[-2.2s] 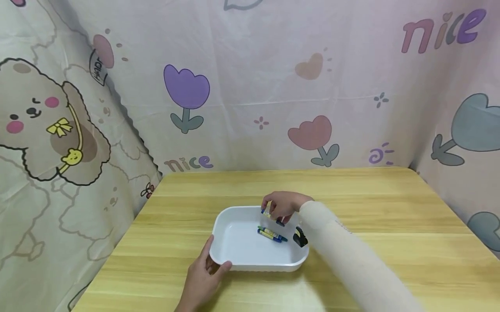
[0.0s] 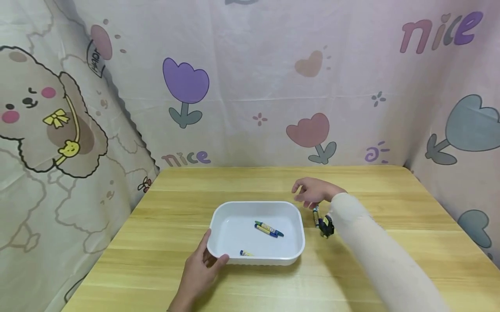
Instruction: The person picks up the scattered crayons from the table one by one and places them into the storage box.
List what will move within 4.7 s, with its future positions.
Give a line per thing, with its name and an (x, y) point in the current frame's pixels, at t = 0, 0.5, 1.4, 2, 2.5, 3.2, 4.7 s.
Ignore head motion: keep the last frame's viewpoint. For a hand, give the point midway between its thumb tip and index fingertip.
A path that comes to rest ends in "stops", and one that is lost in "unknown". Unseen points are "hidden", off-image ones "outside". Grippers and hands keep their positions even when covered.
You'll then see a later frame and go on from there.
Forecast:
yellow crayon: (333, 225) (333, 225) (331, 229) (332, 225) (340, 220) (328, 207) (295, 206)
right hand: (290, 197) (312, 203) (330, 223) (331, 220) (332, 212) (318, 202) (283, 200)

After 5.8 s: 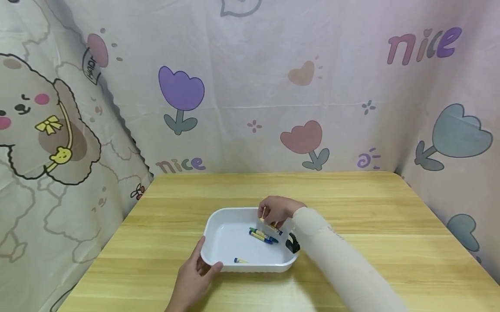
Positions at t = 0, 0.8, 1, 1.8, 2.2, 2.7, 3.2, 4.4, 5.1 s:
dark gray crayon with yellow wrapper: (319, 230) (319, 230) (319, 230) (319, 230) (319, 230) (318, 231) (318, 231) (315, 210) (296, 207)
right hand: (257, 224) (261, 216) (266, 210) (297, 206) (308, 215) (315, 225) (316, 227) (307, 205) (285, 203)

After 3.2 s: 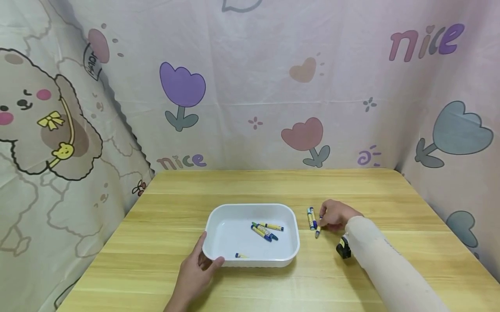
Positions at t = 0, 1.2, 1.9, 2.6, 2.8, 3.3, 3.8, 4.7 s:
dark gray crayon with yellow wrapper: (319, 227) (316, 206) (296, 204) (274, 212) (269, 216) (260, 222) (246, 254) (246, 254)
right hand: (316, 223) (308, 202) (286, 199) (262, 210) (256, 214) (247, 221) (252, 217) (292, 200)

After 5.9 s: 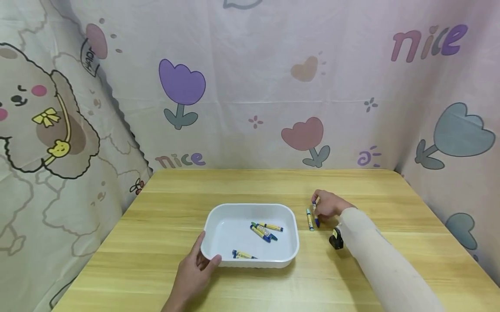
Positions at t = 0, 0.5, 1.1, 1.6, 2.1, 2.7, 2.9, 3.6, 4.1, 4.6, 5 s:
dark blue crayon with yellow wrapper: (316, 214) (311, 206) (296, 204) (282, 206) (270, 216) (262, 224) (249, 248) stops
right hand: (311, 211) (303, 202) (286, 201) (272, 204) (257, 215) (249, 224) (249, 224) (265, 205) (285, 200) (297, 205) (301, 211)

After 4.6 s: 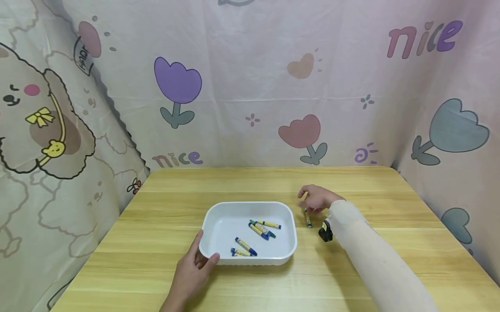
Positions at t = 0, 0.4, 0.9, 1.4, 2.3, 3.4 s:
light blue crayon with yellow wrapper: (308, 218) (308, 218) (308, 216) (310, 211) (296, 204) (272, 213)
right hand: (294, 203) (298, 209) (301, 213) (301, 206) (287, 198) (260, 209)

